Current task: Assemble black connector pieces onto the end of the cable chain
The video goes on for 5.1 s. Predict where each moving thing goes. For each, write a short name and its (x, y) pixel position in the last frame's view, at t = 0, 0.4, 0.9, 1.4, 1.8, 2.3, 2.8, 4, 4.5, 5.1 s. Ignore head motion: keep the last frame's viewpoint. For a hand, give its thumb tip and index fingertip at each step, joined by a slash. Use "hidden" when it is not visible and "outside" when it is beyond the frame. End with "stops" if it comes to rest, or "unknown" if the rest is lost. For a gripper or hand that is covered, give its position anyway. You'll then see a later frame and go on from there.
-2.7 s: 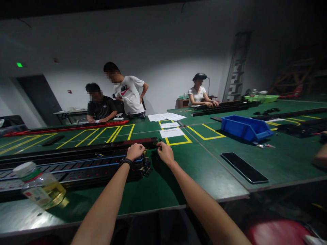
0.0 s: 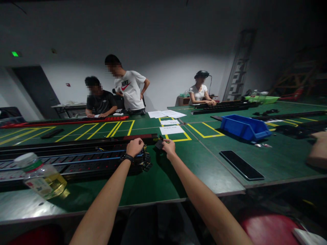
black plastic connector piece: hidden (159, 145) (159, 145) (159, 146) (157, 145) (151, 145) (150, 145) (155, 149) (153, 151) (152, 150)

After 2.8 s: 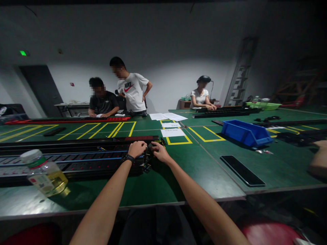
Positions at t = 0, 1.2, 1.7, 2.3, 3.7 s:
black plastic connector piece: (151, 146) (156, 150) (153, 153) (153, 152) (151, 152)
right hand: (154, 153)/(150, 143) (161, 150)/(159, 151) (154, 154)/(153, 150) (153, 151)/(151, 149) (155, 156)/(148, 147)

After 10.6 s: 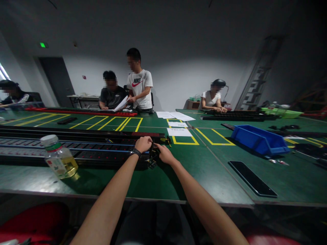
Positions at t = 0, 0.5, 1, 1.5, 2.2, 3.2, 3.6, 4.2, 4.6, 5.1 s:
black plastic connector piece: (155, 148) (155, 148) (155, 148) (155, 148) (155, 148) (155, 147) (155, 146) (166, 145) stops
right hand: (161, 154)/(154, 143) (161, 154)/(154, 143) (161, 154)/(154, 143) (161, 154)/(154, 143) (161, 154)/(154, 143) (160, 154)/(154, 142) (160, 152)/(155, 142) (166, 146)/(166, 142) stops

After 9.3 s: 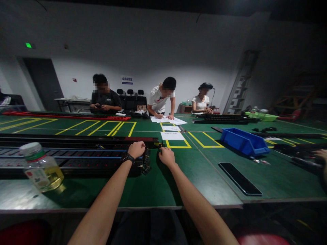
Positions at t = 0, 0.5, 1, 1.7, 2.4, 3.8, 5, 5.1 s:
black plastic connector piece: (160, 150) (160, 150) (161, 149) (164, 147) (173, 146) stops
right hand: (161, 152)/(160, 149) (161, 153)/(160, 149) (161, 152)/(161, 147) (164, 149)/(163, 146) (172, 150)/(171, 150) stops

